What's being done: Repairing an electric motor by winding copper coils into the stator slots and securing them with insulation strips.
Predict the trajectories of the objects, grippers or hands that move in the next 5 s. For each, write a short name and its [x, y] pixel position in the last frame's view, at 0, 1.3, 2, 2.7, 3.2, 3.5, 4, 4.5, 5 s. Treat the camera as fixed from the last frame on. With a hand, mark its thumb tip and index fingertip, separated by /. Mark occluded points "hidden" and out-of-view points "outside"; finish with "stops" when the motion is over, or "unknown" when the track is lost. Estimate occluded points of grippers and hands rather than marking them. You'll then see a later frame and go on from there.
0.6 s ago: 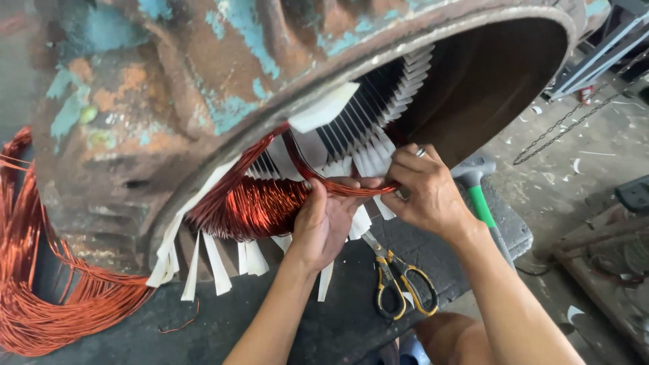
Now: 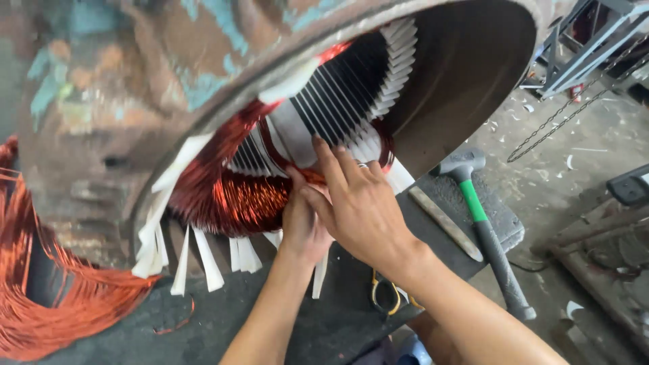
small copper wire coil: [304, 174] [314, 186] [327, 183] stops
left hand: [299, 172]/[336, 156] [301, 181]/[342, 165] [314, 176]/[357, 170] [312, 175]/[357, 170] [314, 178]/[356, 174] [319, 179]/[358, 177] [341, 190]/[351, 183] [344, 191]/[352, 181] [347, 192]/[354, 182]
right hand: [304, 192]/[320, 146] [326, 198]/[319, 183] [340, 195]/[335, 181] [340, 193]/[336, 179] [341, 194]/[337, 182] [339, 198]/[336, 184] [339, 195]/[346, 195] [342, 195]/[339, 186] [343, 195]/[340, 185]

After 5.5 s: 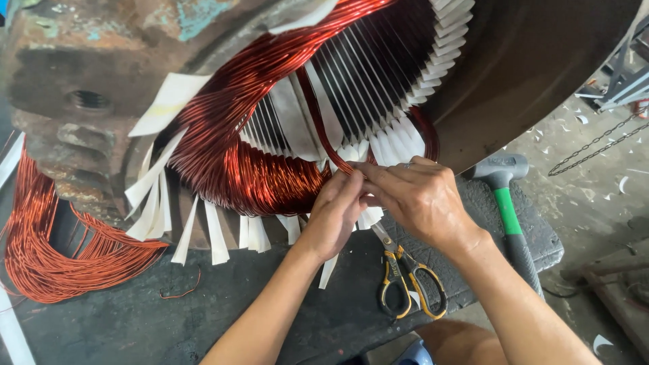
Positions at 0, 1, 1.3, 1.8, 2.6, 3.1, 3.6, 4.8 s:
small copper wire coil: [345, 167] [340, 166] [338, 167] [345, 170] [347, 172] [350, 173] [354, 176] [382, 174]
left hand: [360, 177]/[377, 172] [347, 167]/[360, 154] [350, 164]/[358, 153] [361, 172]/[364, 163] [365, 177]/[364, 167] [364, 177]/[362, 165] [321, 157]/[383, 159] [326, 173]/[317, 143]
right hand: [365, 184]/[359, 169] [356, 183]/[357, 174] [356, 186]/[360, 178] [370, 183]/[378, 188] [369, 184]/[375, 189] [365, 185]/[376, 190] [347, 126]/[358, 129] [287, 191]/[285, 170]

